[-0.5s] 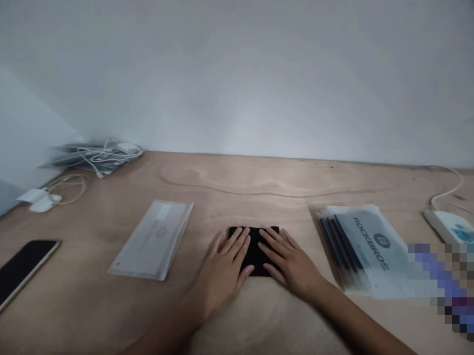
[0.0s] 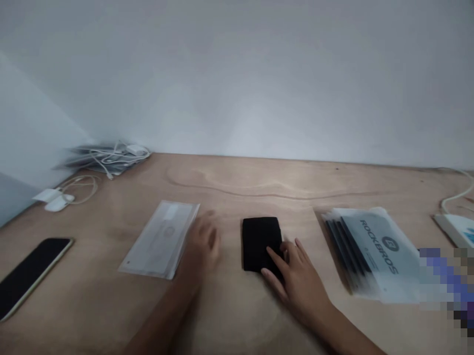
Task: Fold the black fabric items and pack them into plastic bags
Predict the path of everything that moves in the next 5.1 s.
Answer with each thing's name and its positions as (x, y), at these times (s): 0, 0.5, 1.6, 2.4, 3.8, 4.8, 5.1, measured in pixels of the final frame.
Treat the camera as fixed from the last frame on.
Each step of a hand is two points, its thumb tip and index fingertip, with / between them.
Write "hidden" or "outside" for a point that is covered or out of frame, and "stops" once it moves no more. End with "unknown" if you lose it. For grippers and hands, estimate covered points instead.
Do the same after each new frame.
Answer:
black fabric face cover: (261, 244) (270, 244) (263, 254) (256, 253) (238, 260) hidden hidden
frosted Rockbros zip bag: (161, 239) (206, 243) (231, 260) (230, 262) (228, 261) (245, 275) (247, 272)
left hand: (216, 230)/(222, 220) (228, 234)/(233, 223) (248, 254)/(256, 255) (249, 257)/(247, 225) (248, 255)/(249, 227) (263, 342)/(275, 303) (267, 277)/(260, 239)
right hand: (264, 269)/(266, 248) (265, 270)/(255, 243) (256, 285)/(242, 263) (257, 284)/(241, 258) (246, 268)/(236, 252) (272, 227)/(263, 224) (274, 237)/(271, 237)

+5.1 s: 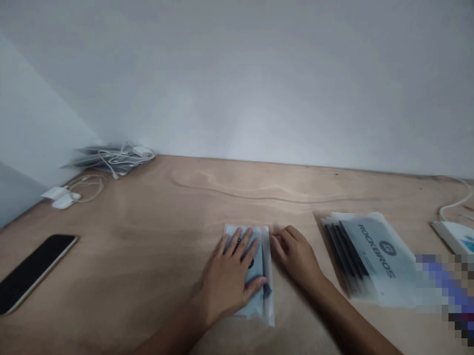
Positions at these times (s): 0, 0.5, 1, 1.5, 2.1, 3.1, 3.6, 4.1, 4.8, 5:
frosted Rockbros zip bag: (247, 273) (247, 271) (401, 255) (395, 255) (395, 255) (380, 254) (264, 278) (247, 272) (243, 275) (246, 271)
left hand: (267, 279)/(260, 240) (255, 262)/(254, 235) (224, 235)/(221, 219) (225, 236)/(220, 220) (223, 235)/(220, 220) (223, 233)/(223, 221) (253, 229)/(258, 233) (237, 223)/(241, 229) (244, 221)/(249, 215) (254, 235)/(253, 215)
right hand: (274, 239)/(271, 239) (263, 247)/(268, 255) (407, 225)/(407, 228) (323, 230)/(317, 219) (280, 243)/(284, 226) (381, 221)/(380, 228) (263, 233)/(263, 243) (262, 268)/(272, 275) unknown

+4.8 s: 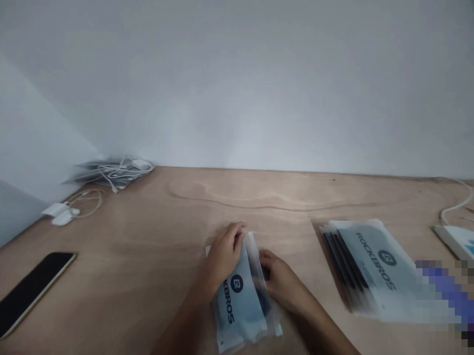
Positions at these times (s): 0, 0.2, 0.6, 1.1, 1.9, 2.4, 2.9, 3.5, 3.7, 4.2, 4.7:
black fabric face cover: hidden (258, 282) (285, 252) (285, 254) (260, 252) (254, 258) (257, 278) (257, 255) stops
frosted Rockbros zip bag: (241, 291) (243, 288) (200, 269) (166, 267) stops
frosted Rockbros zip bag: (384, 266) (384, 266) (384, 266) (384, 266) (384, 266) (384, 266) (384, 266) (384, 266) (387, 266) (306, 303) (267, 331)
left hand: (241, 233)/(247, 226) (251, 248)/(250, 227) (215, 261)/(220, 241) (194, 261)/(198, 237) (221, 259)/(237, 229) (211, 261)/(209, 263) (244, 299)/(248, 260) (243, 280)/(248, 245) (243, 280)/(247, 246) (242, 272)/(245, 251) (241, 269)/(245, 280)

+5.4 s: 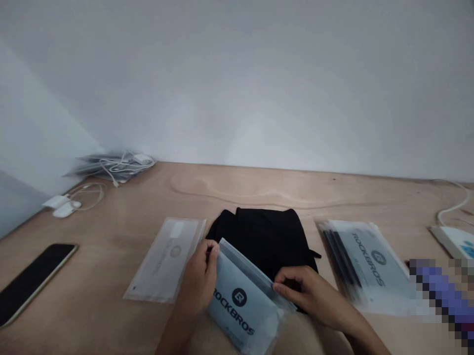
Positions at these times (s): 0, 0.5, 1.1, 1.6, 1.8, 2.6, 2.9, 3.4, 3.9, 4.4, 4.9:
frosted Rockbros zip bag: (239, 301) (236, 297) (249, 314) (173, 274) (161, 260) (165, 254) stops
black fabric face cover: hidden hidden hidden (268, 247) (274, 244) (263, 244) (258, 243) (261, 244) (262, 254) (262, 266) (260, 244)
left hand: (216, 245)/(220, 252) (211, 243)/(215, 248) (226, 258)/(226, 250) (178, 238)/(169, 226) (165, 223)/(158, 215) (235, 255)/(235, 231) (219, 227)/(222, 222) (230, 208)/(227, 201) (220, 239)/(221, 238) (248, 296)/(253, 257) (245, 298)/(250, 257)
right hand: (272, 287)/(276, 299) (278, 294)/(284, 308) (246, 300)/(250, 296) (276, 244)/(275, 247) (285, 240)/(284, 243) (284, 245)/(289, 244) (295, 230)/(300, 233) (294, 213)/(292, 208) (305, 232)/(302, 235) (288, 286)/(277, 263) (314, 270)/(302, 250)

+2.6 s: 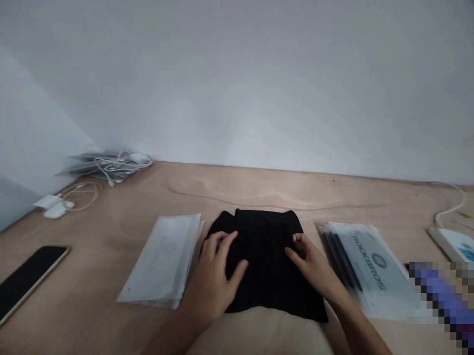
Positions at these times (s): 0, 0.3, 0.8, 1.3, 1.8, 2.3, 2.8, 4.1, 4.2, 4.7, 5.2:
black fabric face cover: (263, 247) (258, 246) (260, 246) (262, 257) (262, 270) (260, 247) stops
frosted Rockbros zip bag: (376, 268) (376, 268) (376, 268) (376, 268) (376, 268) (376, 268) hidden (242, 306) (243, 305) (265, 335) (182, 275)
black fabric face cover: hidden hidden hidden hidden hidden hidden hidden hidden hidden (274, 297) (260, 281)
left hand: (234, 258)/(235, 233) (218, 229)/(221, 223) (229, 209)/(226, 202) (219, 241)/(219, 240) (247, 301)/(252, 260) (244, 303)/(250, 260) (234, 278)/(243, 258) (210, 259)/(210, 265) (210, 260)/(211, 266) (233, 273)/(237, 273) (180, 254)/(173, 246)
right hand: (284, 247)/(289, 246) (295, 232)/(300, 235) (294, 214)/(292, 210) (305, 234)/(302, 237) (287, 290)/(277, 265) (314, 273)/(302, 253) unknown

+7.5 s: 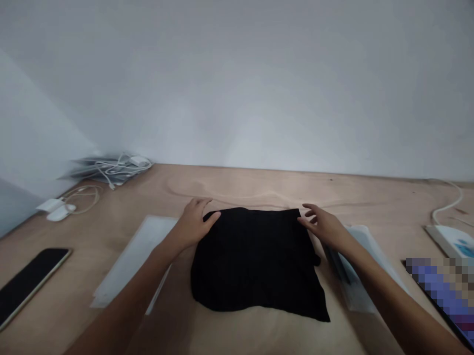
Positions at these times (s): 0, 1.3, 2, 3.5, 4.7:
frosted Rockbros zip bag: (368, 266) (368, 266) (368, 266) (273, 339) (260, 349)
left hand: (218, 214)/(214, 202) (245, 222)/(247, 215) (244, 275)/(246, 237) (247, 305)/(253, 303) (233, 295)/(242, 303)
right hand: (298, 219)/(300, 211) (279, 234)/(272, 220) (276, 274)/(267, 245) (257, 316)/(254, 304) (262, 353)/(248, 328)

